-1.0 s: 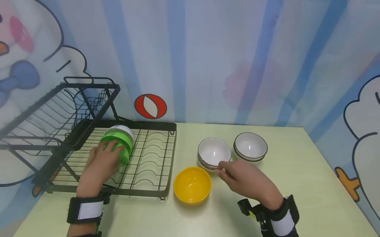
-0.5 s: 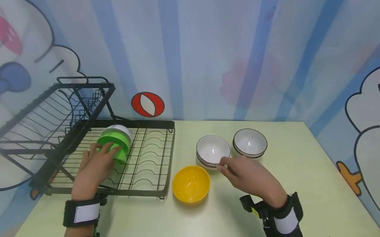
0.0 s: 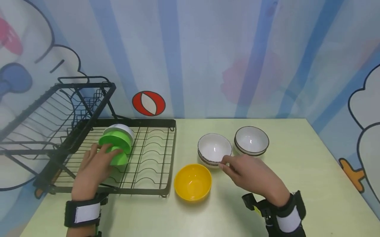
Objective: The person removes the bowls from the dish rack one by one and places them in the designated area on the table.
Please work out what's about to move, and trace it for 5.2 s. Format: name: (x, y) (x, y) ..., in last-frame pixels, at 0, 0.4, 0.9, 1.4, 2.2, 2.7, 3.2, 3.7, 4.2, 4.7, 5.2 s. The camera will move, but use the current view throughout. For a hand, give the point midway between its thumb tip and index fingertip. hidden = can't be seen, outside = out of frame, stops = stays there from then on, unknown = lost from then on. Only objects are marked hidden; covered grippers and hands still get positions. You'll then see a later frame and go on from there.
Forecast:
green plastic bowl: (116, 156) (117, 157) (120, 153) (130, 153) (141, 154) (147, 157) (158, 160) (173, 166) (179, 171) (188, 178) (193, 181)
left hand: (123, 156) (125, 158) (126, 154) (133, 154) (141, 157) (147, 158) (158, 160) (170, 166) (175, 172) (183, 179) (187, 183)
right hand: (218, 166) (218, 167) (216, 167) (215, 169) (212, 168) (210, 167) (207, 162) (204, 162) (203, 162) (199, 167) (201, 166)

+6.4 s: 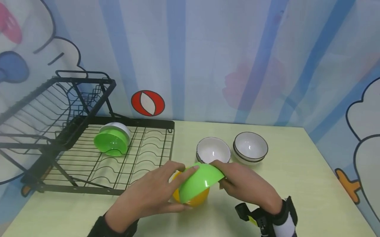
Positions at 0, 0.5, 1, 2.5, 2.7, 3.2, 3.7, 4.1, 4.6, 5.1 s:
green plastic bowl: (200, 182) (205, 183) (219, 180) (233, 189) stops
left hand: (192, 184) (192, 180) (193, 179) (191, 176) (190, 175) (189, 176) (188, 177) stops
right hand: (211, 171) (213, 165) (221, 159) (235, 172) stops

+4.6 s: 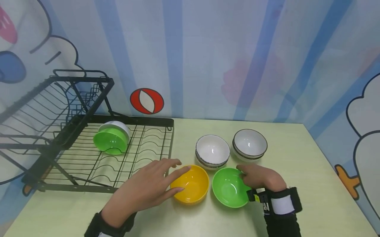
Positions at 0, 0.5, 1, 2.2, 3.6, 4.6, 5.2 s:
green plastic bowl: (110, 141) (110, 141) (110, 141) (110, 141) (115, 139) (115, 148) (117, 152)
left hand: (186, 175) (185, 175) (185, 174) (149, 150) (122, 144) (117, 148) (120, 152)

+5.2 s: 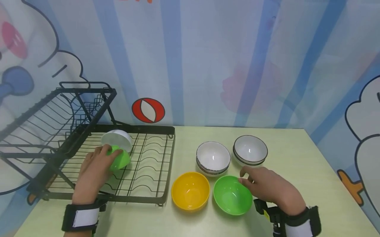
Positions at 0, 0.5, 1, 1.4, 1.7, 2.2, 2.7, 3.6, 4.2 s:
green plastic bowl: (119, 159) (124, 155) (137, 158) (145, 159) (154, 162) (160, 165) (164, 167) (177, 173) (181, 176)
left hand: (122, 159) (127, 158) (139, 160) (146, 162) (153, 164) (158, 166) (162, 168) (173, 173) (176, 177)

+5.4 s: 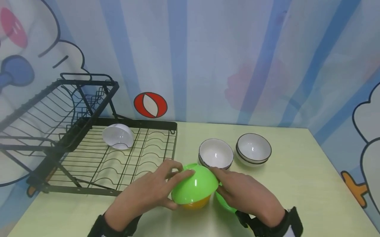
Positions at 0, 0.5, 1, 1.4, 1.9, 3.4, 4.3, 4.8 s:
green plastic bowl: (195, 184) (196, 186) (198, 185) (201, 183) (204, 182) (232, 180) (236, 184) (236, 189)
left hand: (185, 184) (187, 186) (191, 186) (193, 185) (195, 186) (194, 184) stops
right hand: (208, 174) (210, 174) (213, 175) (217, 174) (219, 172) (238, 165) (242, 171) (244, 177)

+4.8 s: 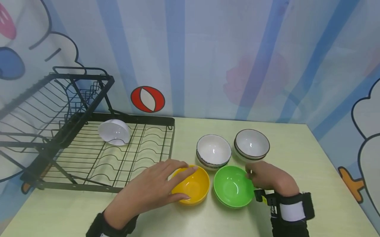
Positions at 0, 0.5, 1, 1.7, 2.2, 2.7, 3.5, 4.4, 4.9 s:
left hand: (191, 180) (190, 181) (184, 172) (161, 148) (151, 142) (146, 138) (139, 131) (133, 130) (133, 130)
right hand: (241, 173) (240, 170) (237, 168) stops

